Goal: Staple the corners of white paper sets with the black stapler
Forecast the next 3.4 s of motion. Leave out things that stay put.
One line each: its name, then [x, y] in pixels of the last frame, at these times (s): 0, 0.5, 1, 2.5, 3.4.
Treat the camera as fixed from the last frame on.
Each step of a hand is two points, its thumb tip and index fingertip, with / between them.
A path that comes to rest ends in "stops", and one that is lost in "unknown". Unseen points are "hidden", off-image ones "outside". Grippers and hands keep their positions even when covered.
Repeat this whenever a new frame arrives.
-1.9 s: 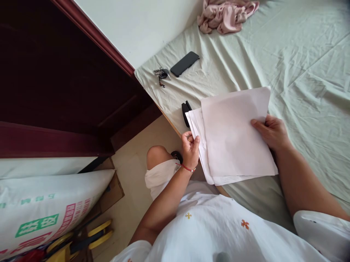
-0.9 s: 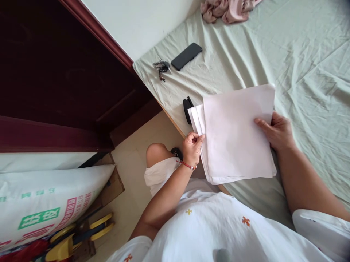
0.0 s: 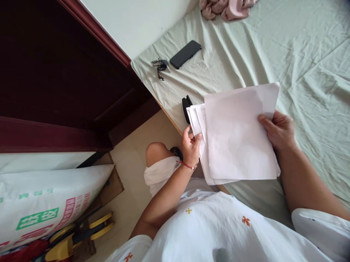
left hand: [202, 132]/[194, 126] [206, 133]/[202, 136] [204, 133]/[202, 131] [203, 133]/[201, 141] [207, 135]/[206, 133]
right hand: [258, 117]/[257, 117] [255, 118]/[256, 119] [269, 111]/[272, 115] [255, 119]/[257, 123] [253, 120]/[255, 115]

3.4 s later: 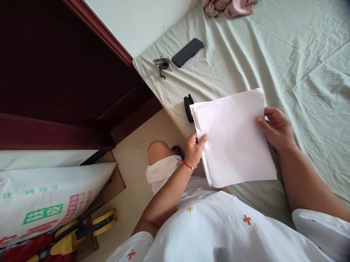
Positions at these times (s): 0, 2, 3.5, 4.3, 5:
stack of white paper sheets: [234, 138] [244, 113] [225, 118] [227, 141] hidden
left hand: [209, 134]/[208, 132] [184, 124]/[181, 119] [189, 128]/[193, 132] [187, 139]/[188, 148] [187, 128]/[186, 133]
right hand: [256, 119]/[258, 114] [282, 121]/[297, 107] [255, 117]/[253, 116] [239, 121]/[243, 127] unknown

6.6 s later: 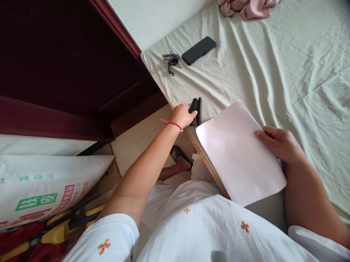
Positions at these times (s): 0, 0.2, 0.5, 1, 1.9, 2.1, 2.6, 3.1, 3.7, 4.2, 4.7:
stack of white paper sheets: hidden hidden hidden [243, 156] [248, 150] [248, 151] [249, 153] [250, 154] [247, 150] [245, 150] hidden
black stapler: [196, 111] [196, 111] [195, 110] [199, 108] [203, 110] stops
left hand: [196, 112]/[192, 114] [195, 114]/[191, 117] [195, 112]/[191, 116] [200, 112]/[196, 102] [194, 122]/[200, 110] [199, 124]/[208, 113] [206, 121]/[209, 113] [197, 124]/[209, 114] stops

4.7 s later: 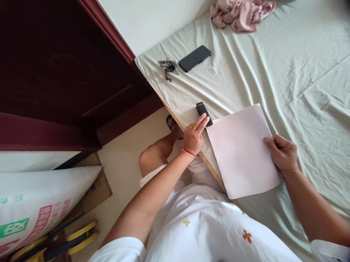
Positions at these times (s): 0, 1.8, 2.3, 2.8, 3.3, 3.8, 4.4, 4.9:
stack of white paper sheets: hidden [245, 152] [249, 154] [253, 152] [256, 153] [253, 150] [246, 146] [245, 147]
black stapler: [204, 115] [206, 104] stops
left hand: [197, 129]/[209, 117] [192, 107]/[195, 103] [193, 97]/[196, 95] [198, 101]/[202, 98] [202, 124]/[203, 126] [208, 134]/[209, 129] [208, 127]/[201, 130] [206, 127]/[203, 129]

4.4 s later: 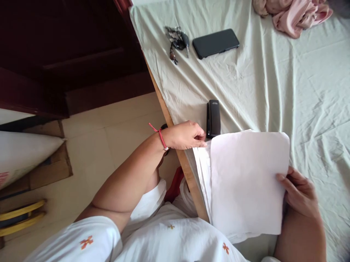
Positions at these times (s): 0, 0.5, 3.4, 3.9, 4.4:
stack of white paper sheets: [245, 185] [244, 185] [238, 185] stops
left hand: [207, 146]/[196, 149] [204, 146]/[199, 147] [203, 148]/[204, 151] [203, 144]/[206, 146] [211, 142]/[207, 145]
right hand: [274, 176]/[276, 174] [267, 173]/[270, 165] [270, 172]/[267, 172] unknown

